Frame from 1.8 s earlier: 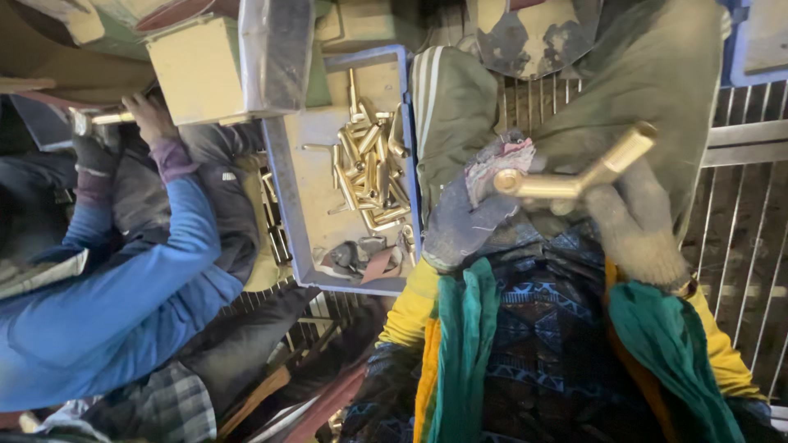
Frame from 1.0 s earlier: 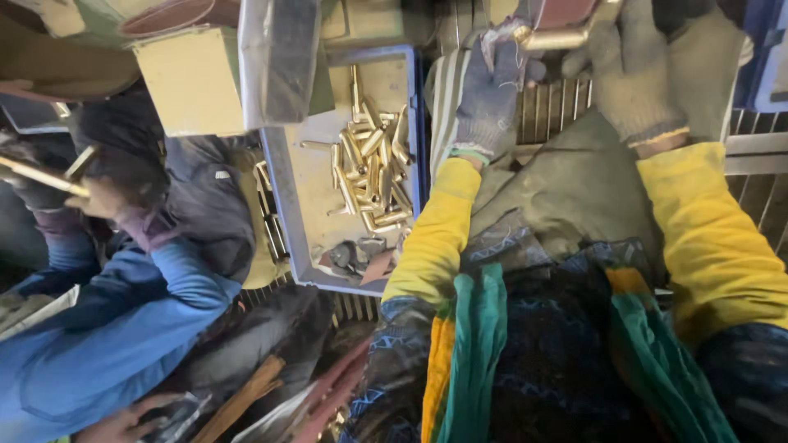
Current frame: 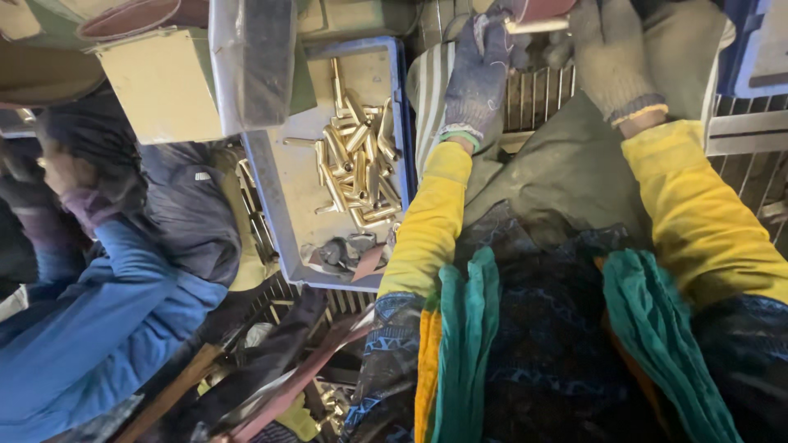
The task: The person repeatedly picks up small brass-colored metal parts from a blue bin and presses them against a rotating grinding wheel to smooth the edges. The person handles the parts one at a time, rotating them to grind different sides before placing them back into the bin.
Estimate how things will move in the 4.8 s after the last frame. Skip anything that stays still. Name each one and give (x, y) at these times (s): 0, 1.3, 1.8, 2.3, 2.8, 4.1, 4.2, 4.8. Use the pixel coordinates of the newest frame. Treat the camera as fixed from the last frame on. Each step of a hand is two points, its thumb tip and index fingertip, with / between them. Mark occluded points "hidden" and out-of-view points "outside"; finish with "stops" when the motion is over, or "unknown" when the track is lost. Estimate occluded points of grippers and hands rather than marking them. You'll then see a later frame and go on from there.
bent brass handle: (542, 26) (546, 13) (580, 205) (514, 144) (526, 54) (568, 188) (562, 194) (561, 86)
left hand: (500, 24)/(507, 17) (509, 20)/(513, 19) (539, 195)/(518, 137) (492, 143)/(479, 111) (499, 56)/(486, 38) (484, 183)/(481, 151) (472, 185)/(472, 161) (486, 106)/(476, 66)
right hand: outside/(569, 20) outside (615, 115)/(592, 98) (557, 143)/(562, 108) (542, 52)/(555, 42) (542, 203)/(561, 145) (545, 215)/(559, 158) (583, 92)/(588, 59)

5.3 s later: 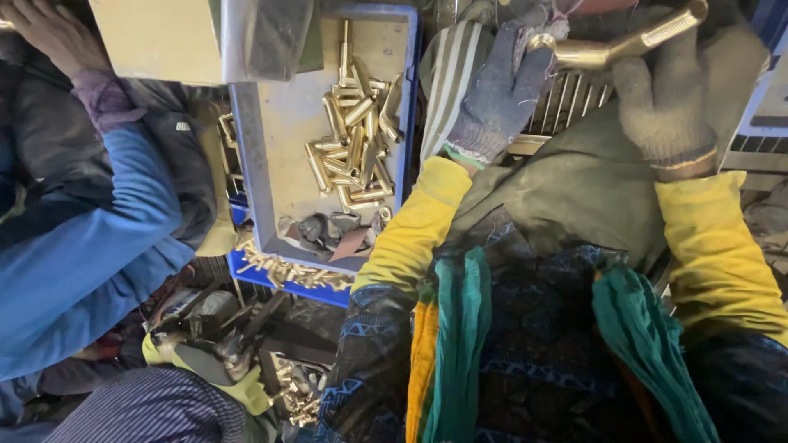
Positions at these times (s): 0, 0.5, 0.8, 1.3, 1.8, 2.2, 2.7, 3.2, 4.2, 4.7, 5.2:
bent brass handle: (613, 50) (622, 122) (578, 217) (575, 183) (581, 45) (580, 35) (567, 41) (565, 54) (561, 39) (603, 31) (576, 62)
left hand: (546, 56)/(541, 23) (572, 178)/(579, 141) (566, 176)/(574, 129) (529, 175)/(532, 122) (543, 45)/outside (551, 26)/outside (518, 58)/(527, 40) (531, 60)/(535, 41) (556, 40)/(567, 14) (563, 22)/outside (556, 64)/(549, 27)
right hand: (630, 61)/(654, 21) (605, 142)/(616, 110) (586, 178)/(540, 192) (640, 185)/(629, 159) (642, 49)/(634, 29) (642, 31)/(628, 17) (641, 10)/(615, 17) (657, 38)/(635, 34) (629, 34)/(615, 35) (664, 25)/(659, 16) (628, 66)/(624, 54)

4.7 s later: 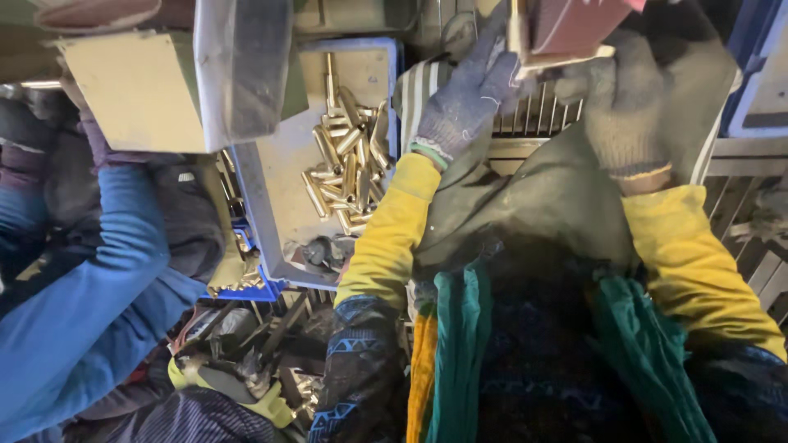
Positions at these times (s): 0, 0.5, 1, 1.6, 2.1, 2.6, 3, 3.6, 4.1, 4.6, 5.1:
bent brass handle: (548, 62) (526, 93) (574, 197) (552, 74) (551, 69) (576, 96) (549, 51) (538, 74) (558, 70) (540, 81) (578, 52)
left hand: (511, 56)/(500, 13) (505, 98)/(497, 63) (438, 208)/(431, 180) (495, 76)/(480, 33) (486, 49)/(493, 43) (509, 99)/(514, 72) (498, 55)/(498, 37) (486, 48)/(500, 60) (502, 92)/(484, 47) (501, 82)/(487, 53) (512, 69)/(502, 33)
right hand: (599, 55)/(596, 45) (573, 93)/(570, 81) (584, 198)/(597, 160) (581, 59)/(583, 13) (588, 32)/(583, 22) (599, 72)/(600, 46) (588, 42)/outside (567, 43)/(552, 54) (574, 76)/(605, 31) (581, 28)/(585, 12) (594, 74)/(642, 8)

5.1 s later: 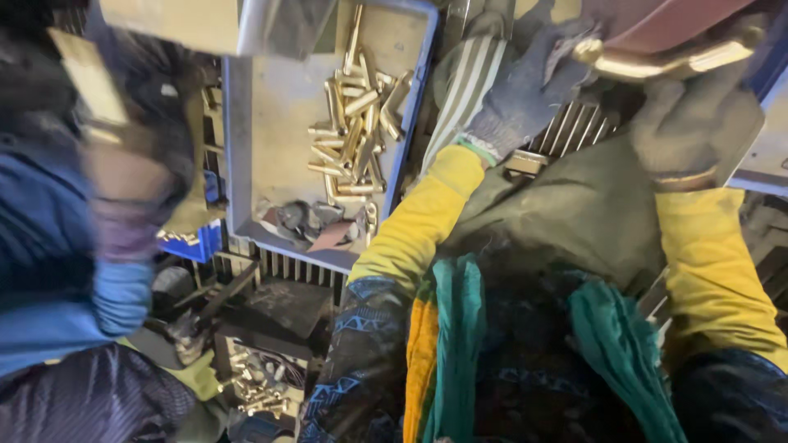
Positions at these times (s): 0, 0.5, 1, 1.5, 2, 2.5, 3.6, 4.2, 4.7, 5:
bent brass handle: (659, 66) (601, 77) (677, 78) (622, 183) (661, 40) (638, 26) (627, 50) (643, 105) (613, 49) (595, 49)
left hand: (581, 69)/(582, 29) (558, 56)/(552, 30) (592, 100)/(599, 60) (575, 157)/(573, 136) (587, 49)/(597, 9) (568, 10)/(576, 24) (574, 54)/(582, 36) (586, 89)/(601, 63) (558, 25)/(567, 40) (550, 33)/(560, 46)
right hand: (671, 92)/(744, 37) (630, 65)/(638, 50) (698, 87)/(727, 33) (605, 198)/(612, 174) (663, 56)/(689, 17) (660, 24)/outside (676, 32)/(655, 25) (639, 120)/(660, 80) (631, 48)/(650, 26) (637, 21)/(626, 12)

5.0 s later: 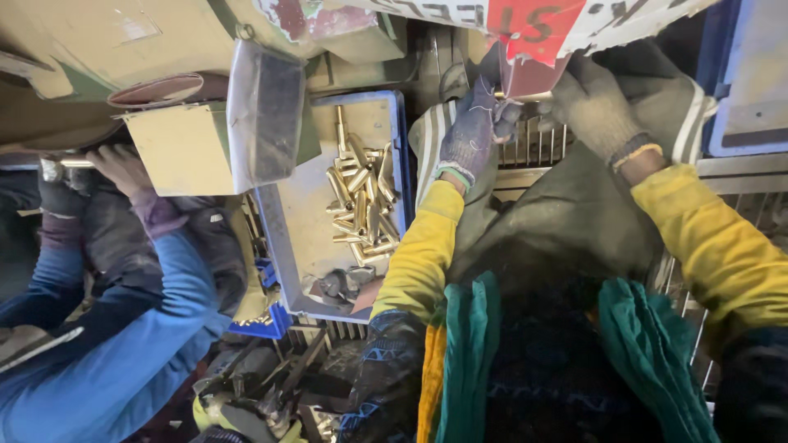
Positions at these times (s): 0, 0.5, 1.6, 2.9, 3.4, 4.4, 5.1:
bent brass handle: (529, 96) (565, 142) (530, 94) (502, 103) (510, 97) (523, 86) (527, 102)
left hand: (487, 96)/(501, 100) (503, 165)/(508, 140) (485, 87)/(499, 88) (468, 123)/(467, 107) (461, 84)/(481, 84) (470, 82)/(487, 73) (482, 83)/(500, 84)
right hand: (550, 69)/(543, 62) (577, 139)/(584, 104) (550, 77)/(530, 86) (503, 144)/(488, 119) (498, 141)/(488, 125) (503, 137)/(499, 113) (510, 136)/(514, 130)

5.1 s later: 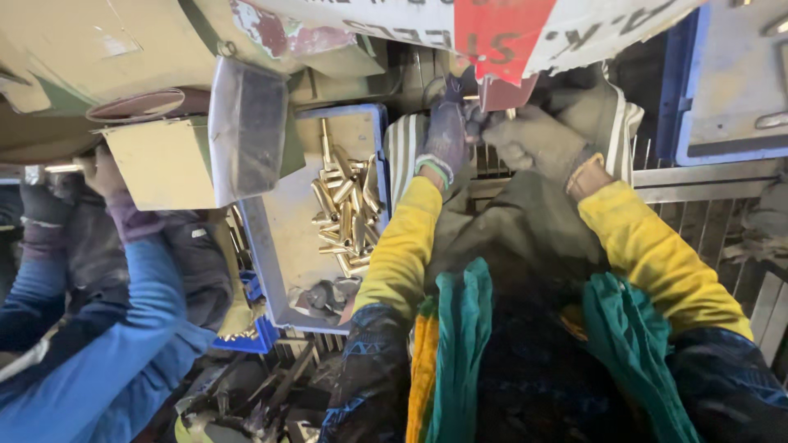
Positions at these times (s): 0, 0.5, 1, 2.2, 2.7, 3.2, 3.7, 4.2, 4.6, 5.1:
bent brass handle: (502, 108) (505, 94) (496, 109) (505, 100) (497, 102) (531, 212) (537, 206) (537, 171) (510, 92) (514, 99)
left hand: (460, 92)/(476, 94) (459, 79)/(484, 93) (468, 88)/(479, 96) (452, 89)/(472, 91) (456, 83)/(477, 88) (534, 202)/(531, 184) (504, 245)/(484, 197) (501, 184)/(496, 147) (487, 107)/(484, 98) (489, 106)/(493, 118)
right hand: (487, 139)/(491, 134) (500, 128)/(521, 84) (497, 123)/(486, 123) (513, 110)/(517, 83) (519, 86)/(513, 96) (542, 227)/(550, 174) (518, 217)/(543, 181) (546, 168)/(551, 154) (535, 83)/(534, 74) (538, 79)/(535, 77)

